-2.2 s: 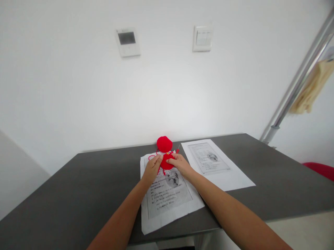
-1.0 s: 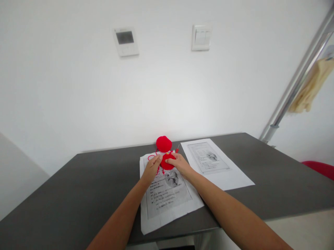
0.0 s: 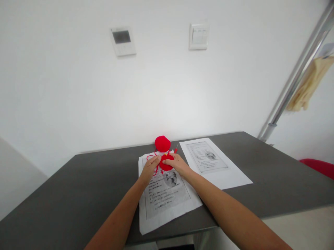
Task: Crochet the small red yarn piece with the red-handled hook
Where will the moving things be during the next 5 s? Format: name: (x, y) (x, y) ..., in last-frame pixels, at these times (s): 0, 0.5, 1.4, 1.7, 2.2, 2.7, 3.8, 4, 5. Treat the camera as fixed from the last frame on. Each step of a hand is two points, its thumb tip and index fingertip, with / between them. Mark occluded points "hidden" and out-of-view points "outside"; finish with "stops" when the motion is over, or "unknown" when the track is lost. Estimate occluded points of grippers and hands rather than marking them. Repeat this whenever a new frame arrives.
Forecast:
small red crocheted piece: (166, 162) (167, 163) (177, 152) (177, 152) (176, 152) (176, 153) (176, 153) (176, 153) (172, 156)
left hand: (163, 156)/(164, 161) (163, 158)/(165, 161) (160, 159)/(164, 163) (154, 162)/(160, 159) (151, 168)/(161, 167) (151, 169)/(162, 169) (152, 169)/(163, 168) (152, 168)/(163, 168) (150, 170)/(156, 167)
right hand: (162, 161)/(164, 161) (162, 162)/(164, 162) (173, 148)/(175, 148) (175, 148)/(176, 148) (174, 148)/(175, 148) (174, 148)/(175, 148) (173, 149)/(174, 148) (173, 149)/(174, 149) (169, 153)/(170, 153)

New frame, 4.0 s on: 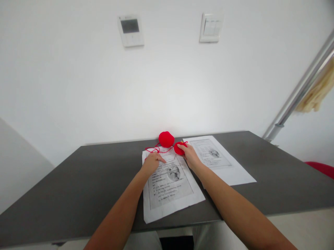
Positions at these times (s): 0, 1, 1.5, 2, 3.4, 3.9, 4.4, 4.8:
small red crocheted piece: (180, 149) (176, 152) (176, 152) hidden (166, 159) (167, 159) (166, 156) (169, 156)
left hand: (156, 163)/(167, 163) (153, 164)/(159, 161) (149, 165)/(155, 164) (160, 151)/(160, 154) (167, 154)/(163, 157) (167, 151)/(163, 155) (164, 147)/(166, 153) (173, 157)/(170, 160)

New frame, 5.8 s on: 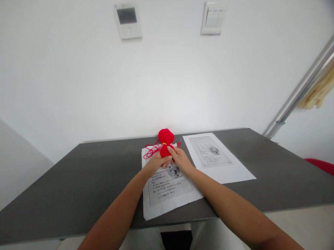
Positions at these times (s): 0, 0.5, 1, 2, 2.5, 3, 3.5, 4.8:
small yellow stitch marker: (164, 144) (165, 145) (160, 142) (158, 147) stops
left hand: (175, 156)/(168, 162) (169, 148)/(168, 155) (162, 145)/(162, 147) (163, 149)/(160, 148) stops
right hand: (168, 145)/(171, 156) (170, 145)/(172, 156) (164, 155)/(166, 154) (183, 151)/(181, 149) (175, 147)/(174, 149) (170, 147)/(171, 151) (182, 148)/(180, 146) (175, 148)/(174, 147)

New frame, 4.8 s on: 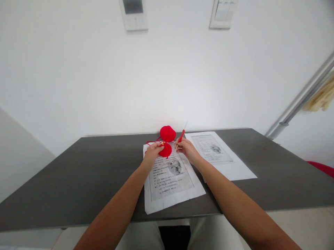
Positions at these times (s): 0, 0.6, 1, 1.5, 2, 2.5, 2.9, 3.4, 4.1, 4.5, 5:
small red crocheted piece: (165, 150) (166, 150) (168, 155) (168, 154) (165, 150) (167, 150) (167, 151) (167, 152) (166, 151) (167, 152) (158, 147)
red-handled crochet hook: (182, 135) (180, 138) (177, 140) (175, 144) (181, 140) (176, 144) (175, 143) (176, 143) (174, 144) stops
small yellow stitch marker: (162, 142) (164, 143) (170, 151) (169, 147) (170, 150) (172, 149) (171, 148) (172, 149) hidden hidden hidden
left hand: (166, 147)/(165, 145) (167, 146)/(164, 145) (170, 153)/(169, 150) (169, 150)/(168, 147) (166, 150)/(169, 149) (170, 150)/(171, 149) (171, 150)/(170, 150) (171, 150)/(171, 152) (168, 150)/(170, 150) (168, 151)/(170, 152) (160, 145)/(161, 146)
right hand: (178, 145)/(177, 144) (177, 144)/(177, 143) (172, 144)/(172, 146) (169, 148)/(173, 153) (174, 140)/(179, 147) (172, 146)/(175, 151) (172, 147)/(177, 152) (174, 147)/(177, 153) (171, 147)/(173, 152) (171, 147)/(171, 152) (174, 148)/(176, 153)

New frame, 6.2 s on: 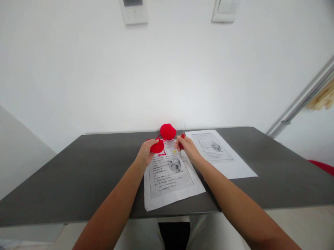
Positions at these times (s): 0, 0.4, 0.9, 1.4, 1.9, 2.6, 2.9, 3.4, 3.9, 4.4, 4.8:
small red crocheted piece: (157, 147) (156, 145) (156, 145) (159, 146) (160, 146) (160, 146) (161, 147) (162, 147) (162, 147) (166, 150) (167, 151)
red-handled crochet hook: (182, 140) (173, 142) (171, 145) (175, 149) (180, 146) stops
left hand: (160, 140)/(159, 141) (158, 139)/(157, 140) (158, 139)/(157, 140) (162, 140)/(160, 141) (163, 141)/(161, 141) (163, 140)/(162, 139) (162, 141)/(162, 139) (162, 143)/(163, 141) (162, 143)/(164, 141) (167, 144)/(164, 144) (164, 146)/(166, 140)
right hand: (177, 135)/(177, 144) (171, 141)/(167, 145) (169, 145)/(164, 147) (172, 143)/(170, 146) (169, 146)/(172, 149) (170, 144)/(171, 151) (170, 144)/(171, 151) (170, 144)/(169, 149) (169, 146)/(168, 146) (168, 146)/(171, 142) (168, 148)/(169, 144)

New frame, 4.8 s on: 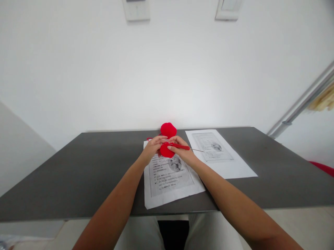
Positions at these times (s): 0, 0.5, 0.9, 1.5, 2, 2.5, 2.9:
left hand: (164, 145)/(167, 139) (163, 143)/(165, 144) (159, 140)/(162, 140) (162, 140)/(164, 134) (161, 133)/(167, 137) (149, 129)/(153, 124) (162, 137)/(164, 143)
right hand: (168, 147)/(170, 143) (168, 147)/(171, 144) (167, 151)/(170, 145) (169, 146)/(172, 145) (170, 145)/(172, 146) (167, 148)/(169, 150) (172, 142)/(172, 144)

